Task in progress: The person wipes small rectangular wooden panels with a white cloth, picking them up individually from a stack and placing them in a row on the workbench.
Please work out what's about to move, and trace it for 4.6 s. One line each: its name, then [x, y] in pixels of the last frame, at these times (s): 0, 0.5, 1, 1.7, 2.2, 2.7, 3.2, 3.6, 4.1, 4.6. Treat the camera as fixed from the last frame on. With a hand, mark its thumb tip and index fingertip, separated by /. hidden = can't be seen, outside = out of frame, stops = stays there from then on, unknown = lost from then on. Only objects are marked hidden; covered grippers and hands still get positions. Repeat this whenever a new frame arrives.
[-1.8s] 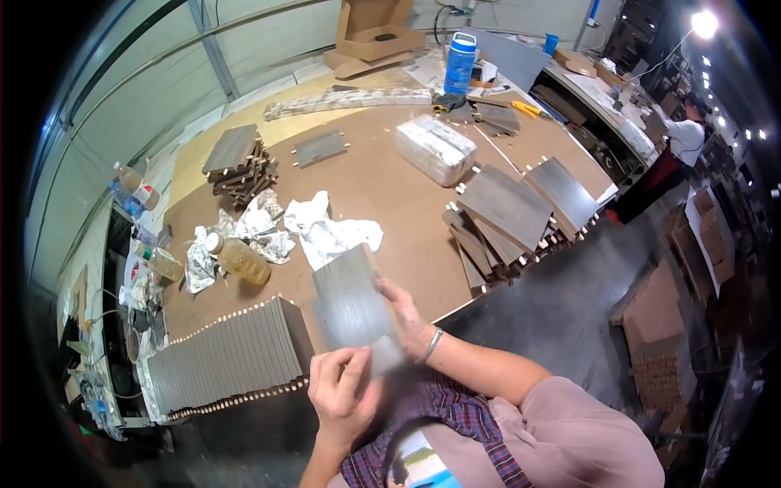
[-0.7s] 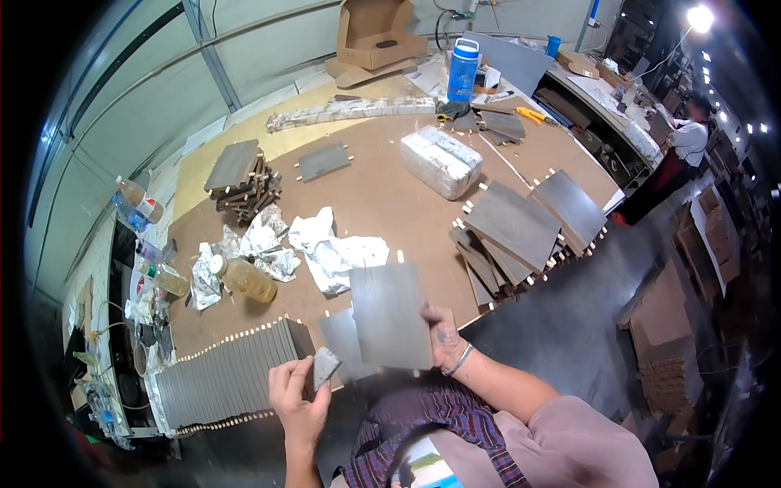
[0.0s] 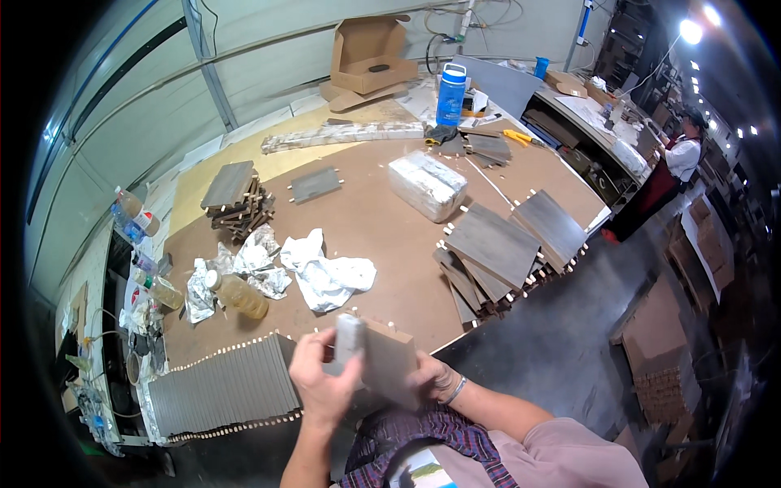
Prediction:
gray wooden panel with dowels: [388, 361] [382, 360] [359, 368] [393, 367] [405, 378] [401, 357] [392, 346] [414, 353] [397, 344] [415, 318]
small gray sanding block: [349, 339] [315, 353] [302, 338] [377, 365] [378, 345] [362, 364] [363, 345] [387, 345] [393, 342] [343, 371]
left hand: [350, 352]/[333, 332] [320, 375]/[306, 353] [300, 357]/[291, 333] [369, 380]/[364, 353] [374, 360]/[364, 335] [351, 366]/[361, 352] [355, 350]/[359, 339] [375, 351]/[379, 336] [393, 355]/[379, 335] [344, 385]/[332, 367]
right hand: [409, 382]/[373, 341] [414, 329]/[383, 337] [403, 333]/[384, 332] [392, 354]/[375, 362] [393, 364]/[373, 375] [397, 356]/[371, 372] [436, 352]/[418, 352] [424, 366]/[411, 348] [400, 365]/[401, 354] [424, 319]/[431, 303]

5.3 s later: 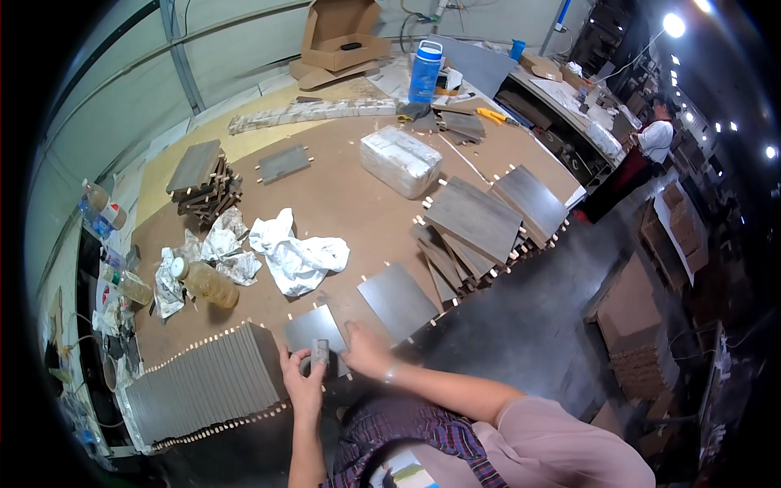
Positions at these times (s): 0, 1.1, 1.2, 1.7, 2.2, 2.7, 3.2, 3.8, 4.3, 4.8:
gray wooden panel with dowels: [317, 339] [369, 322] [370, 321] [390, 316] [389, 347] [384, 342] [390, 341] [360, 355] [383, 335] [394, 342]
small gray sanding block: [320, 355] [362, 372] [347, 372] [323, 370] [322, 333] [363, 332] [298, 335] [318, 344] [337, 352] [369, 360]
left hand: [319, 364]/[312, 354] [351, 392]/[346, 365] [344, 394]/[338, 367] [321, 389]/[313, 363] [314, 354]/[306, 325] [366, 346]/[348, 323] [306, 345]/[292, 332] [312, 378]/[314, 363] [324, 373]/[331, 352] [366, 383]/[360, 361]
right hand: [345, 354]/[348, 330] [376, 322]/[368, 315] [376, 322]/[369, 316] [403, 315]/[390, 309] [403, 337]/[392, 329] [387, 352]/[378, 335] [399, 349]/[392, 328] [395, 361]/[369, 337] [393, 326]/[376, 321] [401, 312]/[369, 323]

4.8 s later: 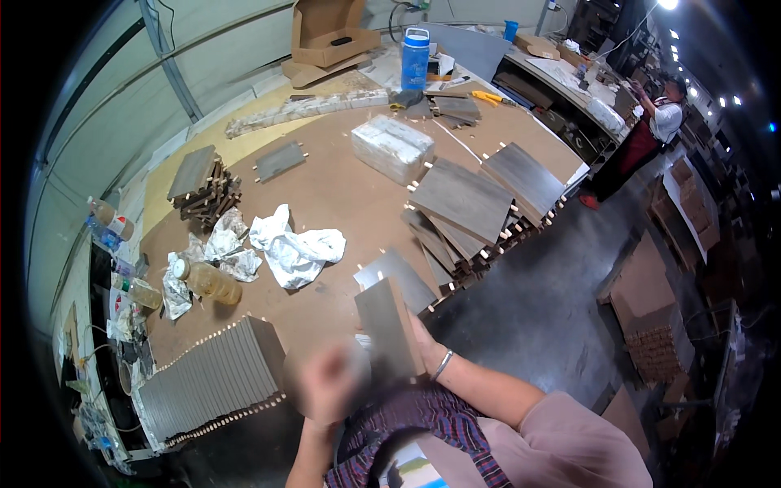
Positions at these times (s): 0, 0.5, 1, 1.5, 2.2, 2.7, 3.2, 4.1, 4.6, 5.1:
gray wooden panel with dowels: [389, 329] [392, 354] [394, 341] [390, 327] [400, 312] [398, 283] stops
gray wooden panel with dowels: hidden hidden hidden hidden hidden [267, 355] [266, 350] [316, 329] [352, 329] [355, 332]
small gray sanding block: [361, 348] [370, 340] [380, 330] [329, 328] [335, 363] [330, 390] [292, 411] [338, 372] [317, 357] [372, 378]
left hand: [358, 371]/[353, 349] [366, 339]/[359, 312] [380, 343]/[365, 321] [333, 342]/[319, 324] [332, 382]/[323, 357] [330, 407]/[316, 385] [300, 427]/[281, 407] [327, 392]/[320, 367] [319, 377]/[310, 348] [360, 396]/[352, 368]
right hand: [396, 299]/[365, 312] [393, 310]/[362, 325] [413, 335]/[379, 323] [430, 293]/[381, 295] [384, 299]/[396, 269] [340, 298]/[358, 265] [279, 345]/[283, 335] [348, 328]/[337, 323] [392, 312]/[362, 311] [380, 299]/[346, 312]

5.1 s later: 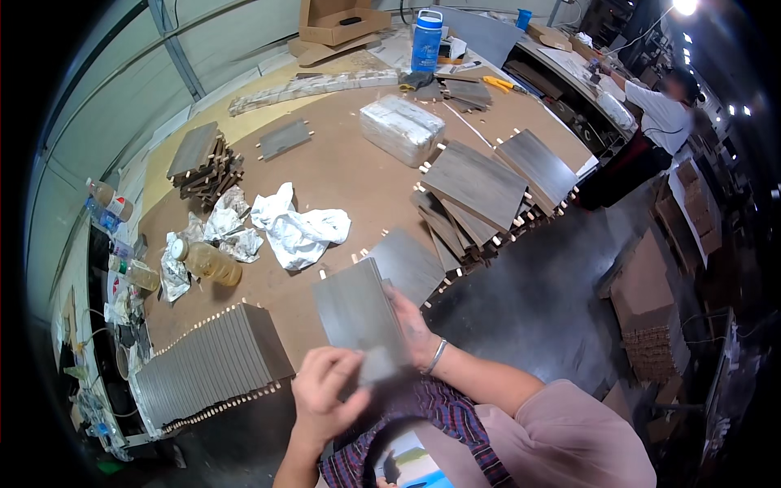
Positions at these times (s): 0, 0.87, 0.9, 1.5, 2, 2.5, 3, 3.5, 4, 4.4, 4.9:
gray wooden panel with dowels: [362, 320] [359, 348] [356, 348] [361, 348] [365, 345] [373, 338] [361, 339] [364, 344] [362, 332] [366, 329] [374, 322]
small gray sanding block: [377, 366] [316, 278] [309, 279] [318, 344] [325, 324] [305, 312] [323, 343] [347, 329] [364, 318] [359, 319] [323, 311]
left hand: [364, 384]/[356, 355] [316, 303]/[305, 275] [308, 301]/[297, 274] [311, 363]/[299, 333] [331, 343]/[316, 316] [312, 328]/[300, 309] [317, 354]/[320, 331] [336, 338]/[338, 322] [359, 342]/[350, 319] [352, 339]/[341, 320] [325, 330]/[312, 315]
right hand: [386, 283]/[350, 296] [372, 310]/[342, 324] [374, 309]/[343, 323] [391, 294]/[347, 303] [399, 322]/[363, 312] [414, 312]/[372, 303] [375, 308]/[373, 290] [372, 333]/[365, 291] [380, 312]/[366, 289] [388, 332]/[365, 282] [414, 283]/[364, 287]

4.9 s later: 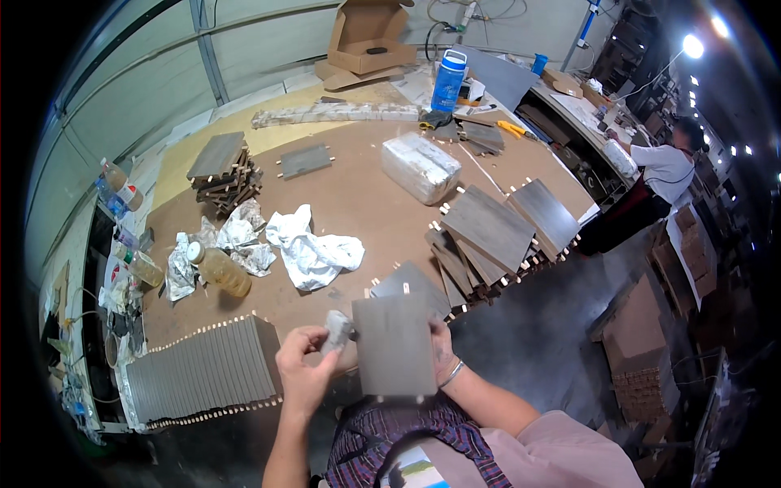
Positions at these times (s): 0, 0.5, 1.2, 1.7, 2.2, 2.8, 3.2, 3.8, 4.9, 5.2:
gray wooden panel with dowels: [394, 345] [400, 331] [407, 351] [434, 348] [419, 349] [407, 316] [376, 351] [379, 365] [364, 304] [364, 336]
small gray sanding block: [337, 332] [377, 376] [292, 295] [225, 280] hidden hidden hidden hidden hidden hidden
white cloth: [311, 250] [311, 250] [311, 250] [311, 250] [311, 250] [314, 245] [347, 259] [386, 308] [390, 339] [321, 273]
left hand: [336, 350]/[325, 335] [367, 392]/[362, 377] [284, 304]/[281, 295] [221, 296]/[218, 289] [178, 276]/[173, 273] [314, 265]/[308, 253] [341, 290]/[334, 272] [374, 315]/[376, 288] [370, 343]/[372, 299] [313, 291]/[315, 256]
right hand: [426, 314]/[377, 314] [424, 293]/[376, 294] [432, 313]/[384, 316] [462, 312]/[410, 318] [449, 314]/[402, 320] [432, 290]/[398, 292] [394, 317]/[366, 314] [382, 315]/[369, 304] [386, 331]/[377, 315] [374, 345]/[366, 327]

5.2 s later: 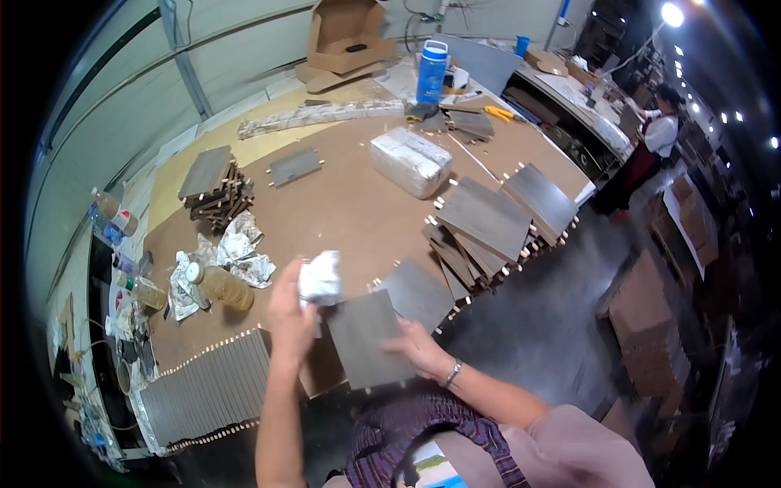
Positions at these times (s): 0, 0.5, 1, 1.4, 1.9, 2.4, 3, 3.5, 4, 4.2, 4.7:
gray wooden panel with dowels: [370, 339] [382, 342] [369, 311] [369, 311] [364, 339] [406, 327] [405, 284] stops
white cloth: [320, 281] [365, 329] [375, 326] [396, 347] [381, 367] [368, 348] [380, 318] [355, 302] stops
stack of gray wooden panels: [541, 204] [541, 204] [541, 204] [541, 204] [541, 204] [541, 204] [541, 204] [527, 217] stops
left hand: [315, 299]/[313, 264] [360, 360]/[385, 339] [385, 354]/[404, 322] [390, 376]/[412, 347] [350, 354]/[362, 332] [372, 338]/[370, 327] [376, 318]/[374, 308] [414, 254]/[421, 255] [421, 248]/[431, 257] [419, 247]/[429, 257] [408, 239]/[416, 248]
right hand: [381, 346]/[371, 329] [396, 330]/[381, 321] [397, 300]/[377, 303] [390, 304]/[383, 298] [380, 330]/[373, 317] [408, 294]/[414, 281] [417, 315]/[423, 290] [568, 204]/[551, 213] [534, 203]/[514, 216] [536, 206]/[514, 217] [540, 206]/[517, 214]

